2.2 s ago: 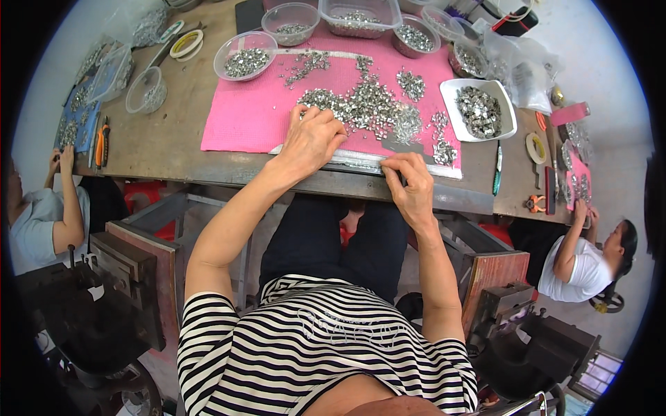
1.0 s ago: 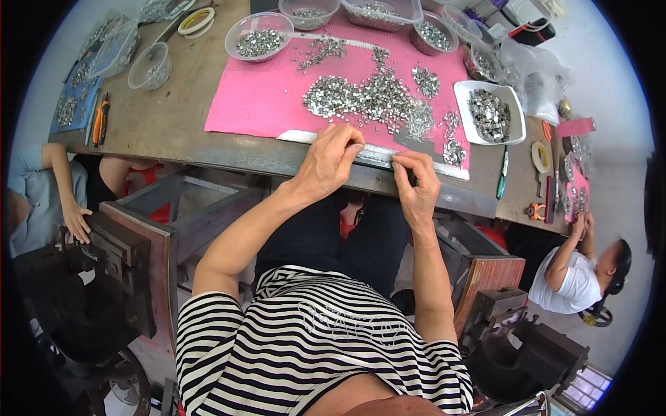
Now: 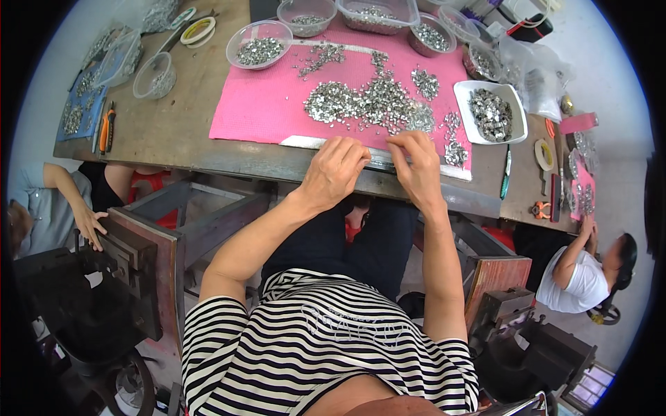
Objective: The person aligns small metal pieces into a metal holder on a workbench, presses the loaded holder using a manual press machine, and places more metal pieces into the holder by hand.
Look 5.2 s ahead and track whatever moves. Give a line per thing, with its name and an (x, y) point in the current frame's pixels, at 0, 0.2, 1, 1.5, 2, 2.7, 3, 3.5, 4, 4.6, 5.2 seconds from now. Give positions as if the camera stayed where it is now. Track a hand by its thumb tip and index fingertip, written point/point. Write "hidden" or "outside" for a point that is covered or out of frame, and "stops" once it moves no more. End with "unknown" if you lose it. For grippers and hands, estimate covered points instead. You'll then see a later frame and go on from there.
long metal holder: (370, 162) (372, 163) (358, 161) (357, 159) (360, 163) (364, 162) (364, 162) (364, 163) (365, 160) (361, 161) (370, 162)
left hand: (363, 162)/(362, 157) (362, 164)/(363, 156) (362, 131)/(360, 127) (347, 136)/(346, 131) (369, 159)/(368, 156) (373, 161)/(370, 156) (370, 160)/(368, 155) (371, 159)/(368, 154) (369, 165)/(369, 159) (358, 124)/(359, 120) (372, 149)/(372, 146)
right hand: (392, 145)/(391, 139) (379, 133)/(381, 128) (376, 160)/(378, 156) (375, 152)/(375, 147) (366, 125)/(371, 123) (388, 158)/(392, 157) (386, 159)/(389, 159) (382, 161)/(385, 158) (383, 143)/(384, 138) (379, 132)/(382, 128) (395, 160)/(398, 156)

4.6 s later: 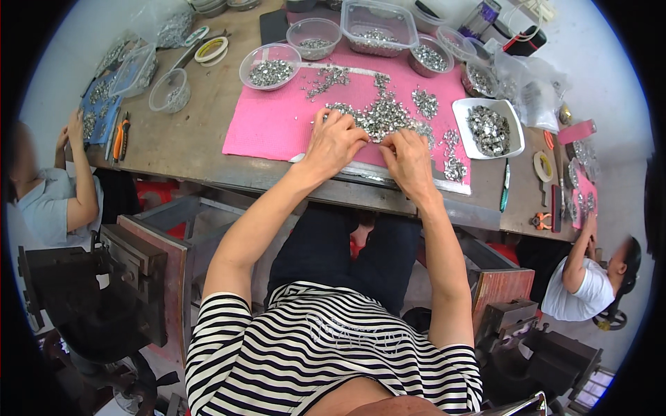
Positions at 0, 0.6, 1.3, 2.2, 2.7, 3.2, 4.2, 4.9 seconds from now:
long metal holder: (366, 178) (374, 179) (374, 179) (379, 179) stops
left hand: (363, 142)/(364, 139) (377, 167)/(376, 164) (382, 174)/(382, 172) (383, 183)/(383, 176) (381, 168)/(381, 160) (348, 85)/(345, 79) (377, 154)/(378, 152) (384, 179)/(386, 173)
right hand: (383, 150)/(386, 146) (398, 177)/(401, 173) (394, 183)/(396, 178) (408, 181)/(411, 177) (408, 185)/(411, 181) unknown

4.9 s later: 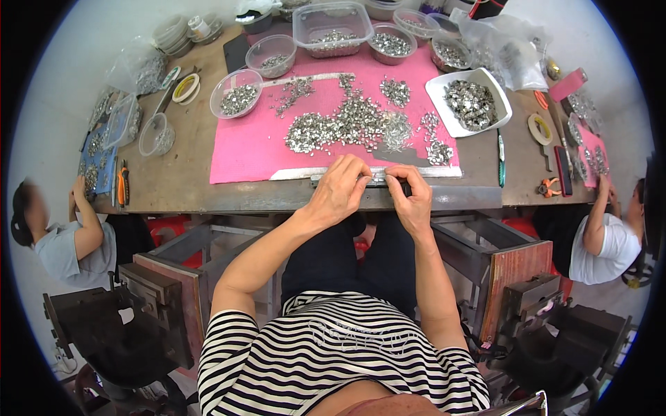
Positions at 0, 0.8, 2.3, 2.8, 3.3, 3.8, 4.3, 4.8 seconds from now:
right hand: (389, 177)/(391, 173) (399, 165)/(400, 161) (396, 160)/(395, 157) (389, 160)/(386, 156) (396, 158)/(395, 154) (399, 161)/(400, 157) (392, 162)/(390, 158) (398, 164)/(396, 159)

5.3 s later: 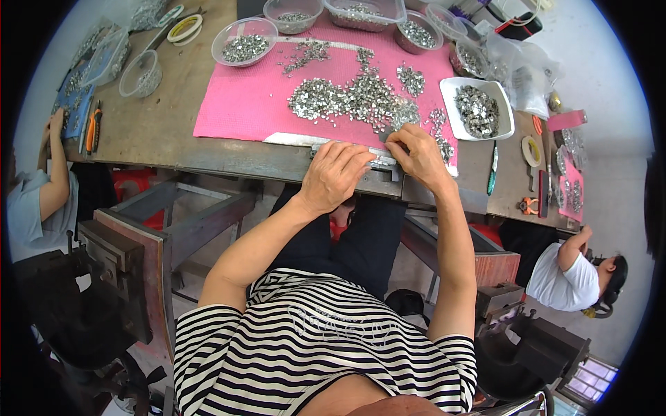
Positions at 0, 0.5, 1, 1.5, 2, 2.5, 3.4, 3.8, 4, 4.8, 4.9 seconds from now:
long metal holder: (359, 160) (358, 158) (358, 157) (351, 156) (460, 243) (490, 305) (489, 312) (489, 310) (489, 307) stops
black press handwheel: hidden hidden hidden (519, 414) (519, 414) (519, 414) outside (498, 415) (501, 411) (497, 415) (496, 415)
left hand: (364, 168)/(370, 155) (365, 168)/(370, 152) (365, 167)/(371, 151) (328, 165)/(323, 137) (449, 231)/(462, 219) (504, 290)/(513, 291) (469, 326)/(501, 304) (472, 328)/(502, 307) (475, 329)/(504, 308) (514, 293)/(527, 291) (510, 300)/(525, 300)
right hand: (391, 144)/(392, 140) (387, 163)/(390, 158) (384, 163)/(387, 159) (392, 184)/(397, 154) (457, 285)/(481, 277) (471, 311)/(478, 327) outside outside outside outside unknown

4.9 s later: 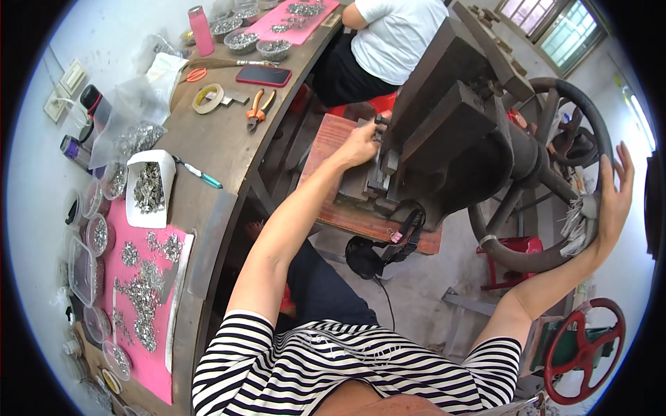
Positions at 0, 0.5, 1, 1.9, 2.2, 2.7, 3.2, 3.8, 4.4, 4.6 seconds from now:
long metal holder: (380, 163) (381, 171) (224, 266) (193, 295) (190, 302) (184, 316) stops
black press handwheel: (539, 170) (522, 171) stops
left hand: (374, 139)/(382, 114) (373, 180)/(373, 165) (224, 281)/(209, 275) (192, 312)/(180, 307) (188, 348)/(175, 347) (193, 332)/(176, 330) (190, 317)/(168, 317) stops
right hand: (608, 157)/(622, 144) (581, 176)/(589, 162) (248, 247)/(226, 242) (204, 288)/(183, 275) (200, 289)/(181, 276) (196, 289)/(180, 276) (186, 286)/(179, 289) (166, 240)/(162, 241) stops

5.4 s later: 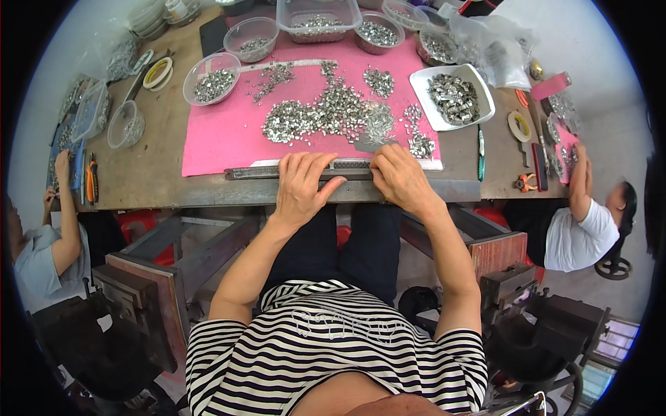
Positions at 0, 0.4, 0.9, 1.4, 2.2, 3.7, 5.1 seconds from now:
long metal holder: (335, 168) (335, 169) (339, 171) (339, 169) (330, 170) (309, 171) (309, 171)
left hand: (341, 179)/(333, 153) (341, 179)/(335, 153) (363, 167)/(358, 151) (336, 169)/(338, 159) (336, 167)/(341, 157) (293, 143)/(290, 143) (316, 156)/(315, 154)
right hand: (376, 170)/(378, 166) (374, 172)/(373, 165) (432, 163)/(433, 157) (433, 160)/(436, 158) (379, 169)/(379, 164) (343, 152)/(343, 149) (348, 144)/(349, 141)

